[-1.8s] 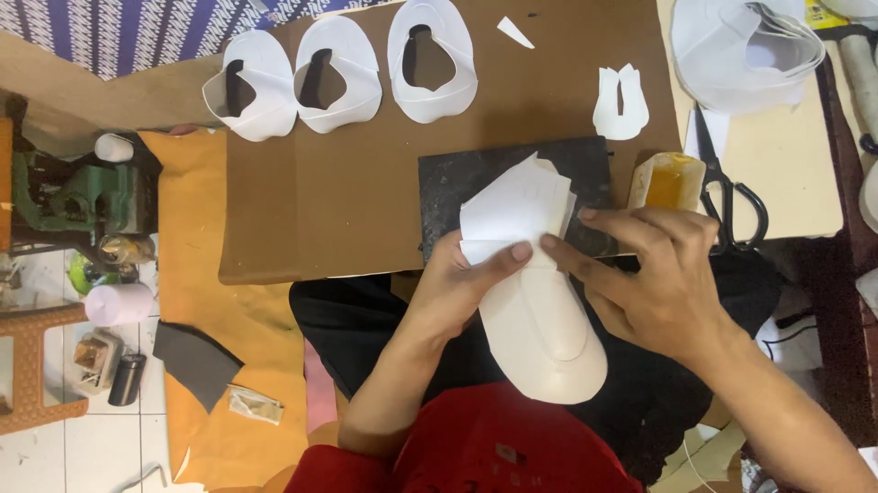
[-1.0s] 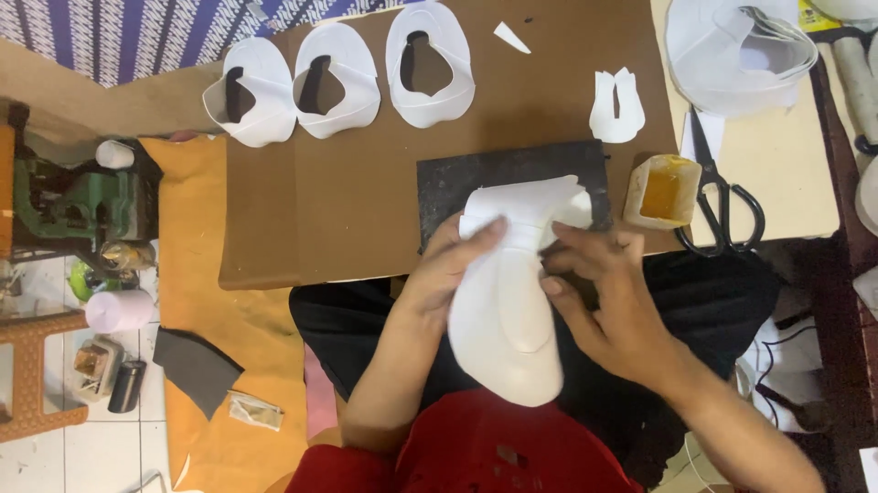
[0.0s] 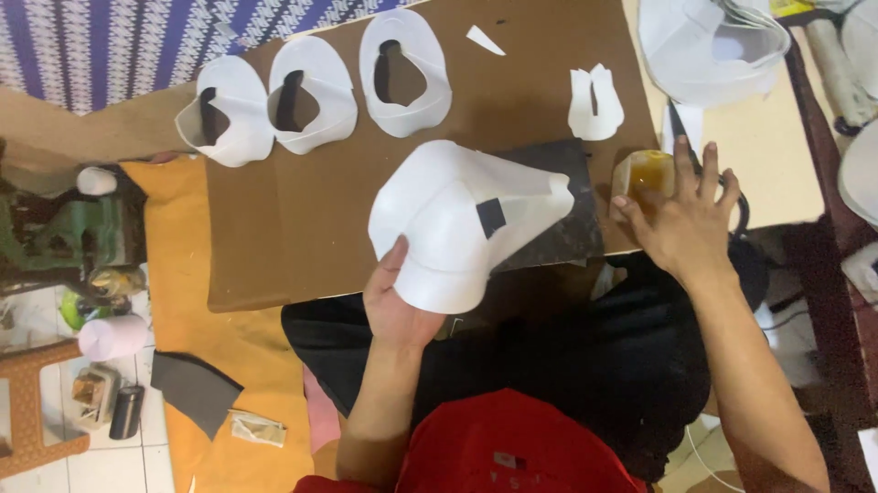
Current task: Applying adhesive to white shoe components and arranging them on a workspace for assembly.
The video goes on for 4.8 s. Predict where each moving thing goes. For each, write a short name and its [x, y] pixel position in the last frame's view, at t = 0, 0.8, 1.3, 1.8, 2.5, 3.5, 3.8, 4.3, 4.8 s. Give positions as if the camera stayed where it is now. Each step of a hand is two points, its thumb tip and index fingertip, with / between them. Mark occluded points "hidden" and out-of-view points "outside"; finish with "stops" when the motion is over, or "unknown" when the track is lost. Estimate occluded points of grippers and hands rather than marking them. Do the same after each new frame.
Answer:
white shoe upper: [456, 222] [463, 232] [469, 248] [474, 250] [467, 255] [471, 255] [477, 257] [462, 248] [445, 236]
left hand: [399, 249]/[429, 215] [414, 269]/[446, 226] [421, 272]/[460, 246] [413, 263]/[453, 235] [406, 244]/[449, 227] [457, 272]/[465, 264] [463, 267]/[469, 262] [446, 246]/[454, 240] [417, 231]/[425, 219]
right hand: [621, 200]/[645, 199] [603, 254]/[595, 220] [533, 277]/[502, 244] [540, 272]/[512, 246] [539, 305]/[509, 284] [538, 274]/[512, 258] [524, 291]/[502, 265] [526, 304]/[510, 293] [544, 325]/[560, 320]

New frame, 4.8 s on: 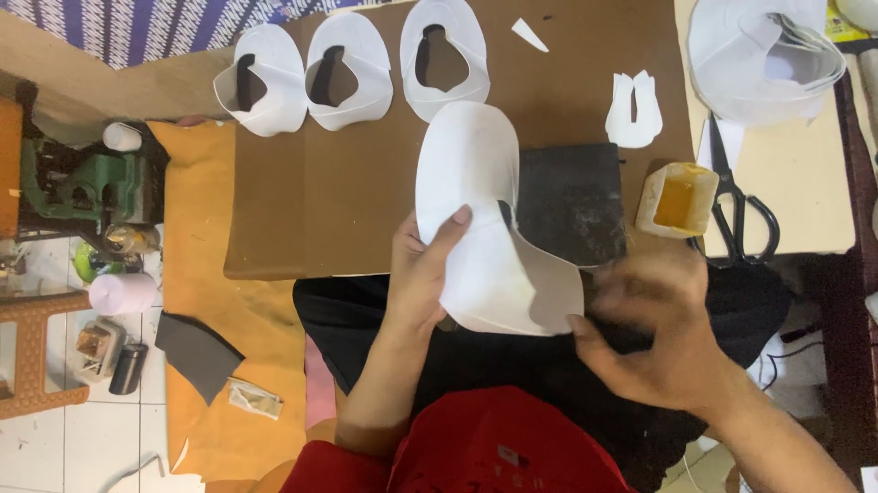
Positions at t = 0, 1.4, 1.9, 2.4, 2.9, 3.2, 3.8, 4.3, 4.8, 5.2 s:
white shoe upper: [486, 226] [532, 39] [535, 38] [544, 37] stops
stack of white U-shaped pieces: [634, 111] [634, 111] [634, 111] [634, 111] [634, 111] [653, 83] [535, 158] [468, 199] [471, 194] [472, 180]
left hand: [459, 217]/[464, 207] [493, 62]/[482, 68] [496, 82]/[480, 94] [515, 88]/[510, 105] [620, 129]/[600, 135] [645, 92]/[635, 93] [550, 191]/[515, 144] [458, 219]/[437, 218] [457, 197]/[450, 197] [526, 202]/[516, 196]
right hand: [578, 327]/[597, 324] [593, 29]/outside [591, 34]/[618, 6] [613, 31]/outside [710, 176]/[747, 148] [681, 202]/[722, 188] [670, 204]/[703, 187] [663, 196]/[681, 212] [680, 215]/[705, 211] [685, 220]/[716, 209]

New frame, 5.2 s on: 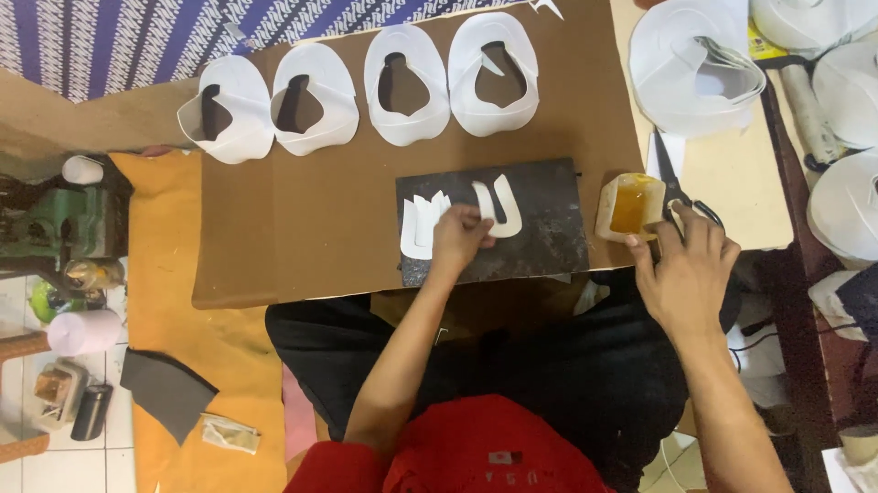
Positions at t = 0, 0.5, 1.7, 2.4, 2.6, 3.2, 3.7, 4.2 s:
white U-shaped piece: [499, 210] [489, 210] [493, 204] [491, 204] [491, 204] [492, 203] [502, 190] [513, 219]
left hand: [489, 224]/[480, 219] [477, 218]/[473, 202] [491, 207]/[498, 202] [485, 196]/[485, 173] [487, 196]/[485, 175] [488, 194]/[482, 172] [488, 176]/[480, 166] [500, 221]/[489, 212]
right hand: [632, 237]/[658, 226] [600, 231]/[621, 227] [532, 204]/[506, 198] [530, 238]/[504, 224] [532, 240]/[509, 223] [526, 249]/[509, 223] [608, 235]/[610, 226] [621, 210]/[666, 188]

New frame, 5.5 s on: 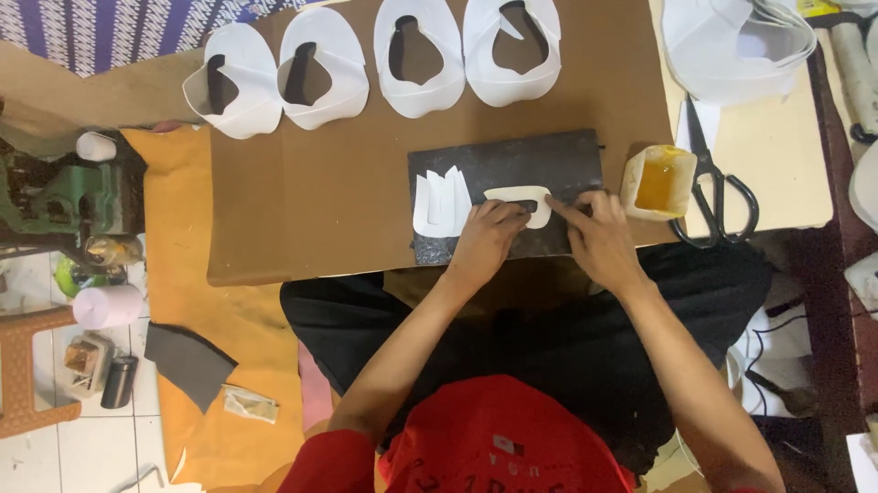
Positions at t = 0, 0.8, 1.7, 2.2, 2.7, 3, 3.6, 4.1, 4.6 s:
left hand: [522, 223]/[532, 220] [522, 219]/[526, 216] [523, 210]/[531, 192] [511, 194]/[497, 181] [497, 204]/[493, 172] [494, 205]/[485, 176] [509, 204]/[515, 197] [510, 209]/[516, 198] [503, 212]/[513, 195]
right hand: [571, 222]/[548, 204] [562, 244]/[545, 220] [657, 230]/[665, 197] [654, 206]/[678, 178] [646, 199]/[658, 192] [663, 204]/[675, 197] [562, 223]/[541, 200] [556, 215]/[532, 198] [525, 252]/[513, 239]

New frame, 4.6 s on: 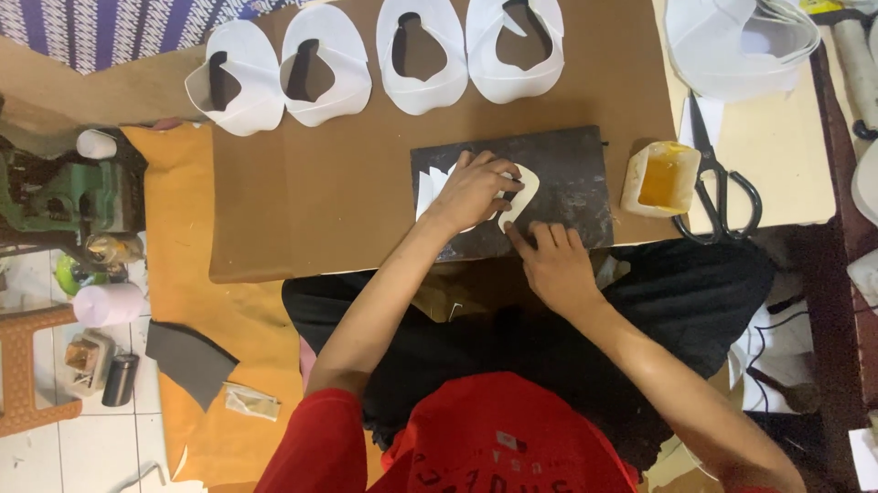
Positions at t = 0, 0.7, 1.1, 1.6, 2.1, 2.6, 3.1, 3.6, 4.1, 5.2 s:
white U-shaped piece: [520, 193] [518, 194] [519, 193] [517, 201] [520, 193] [545, 172] [560, 141] [588, 141] [398, 172] [372, 175]
left hand: [506, 210]/[516, 193] [504, 214]/[516, 194] [505, 213]/[513, 194] [512, 191]/[523, 166] [507, 177]/[520, 162] [532, 173]/[537, 158] [533, 118]/[561, 126] [548, 101]/[573, 111] [362, 149]/[395, 157] [356, 170]/[351, 163]
right hand: [528, 250]/[516, 238] [550, 211]/[538, 184] [533, 238]/[523, 216] [582, 254]/[573, 232] [574, 270]/[584, 237] [579, 271]/[589, 241] [590, 267]/[603, 236] [585, 272]/[597, 238] [582, 275]/[592, 242] [652, 241]/[671, 214]

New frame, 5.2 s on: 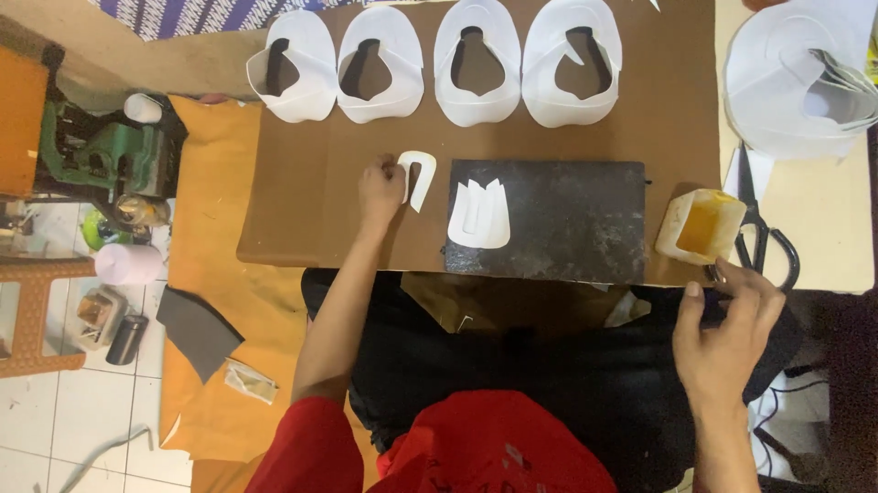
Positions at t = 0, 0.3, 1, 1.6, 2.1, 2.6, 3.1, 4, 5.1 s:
left hand: [397, 169]/[392, 162] [399, 181]/[387, 161] [464, 230]/[453, 228] [530, 231]/[527, 218] [520, 235]/[502, 218] [543, 236]/[551, 206] [544, 237]/[552, 205] [543, 237]/[552, 208] [543, 214]/[547, 207]
right hand: [697, 290]/[723, 266] [692, 293]/[720, 270] [687, 256]/[730, 233] [678, 238]/[699, 245] [708, 257]/[719, 252] [632, 245]/[643, 248] [582, 205]/[561, 191] [582, 242]/[559, 228] [569, 266]/[556, 246]

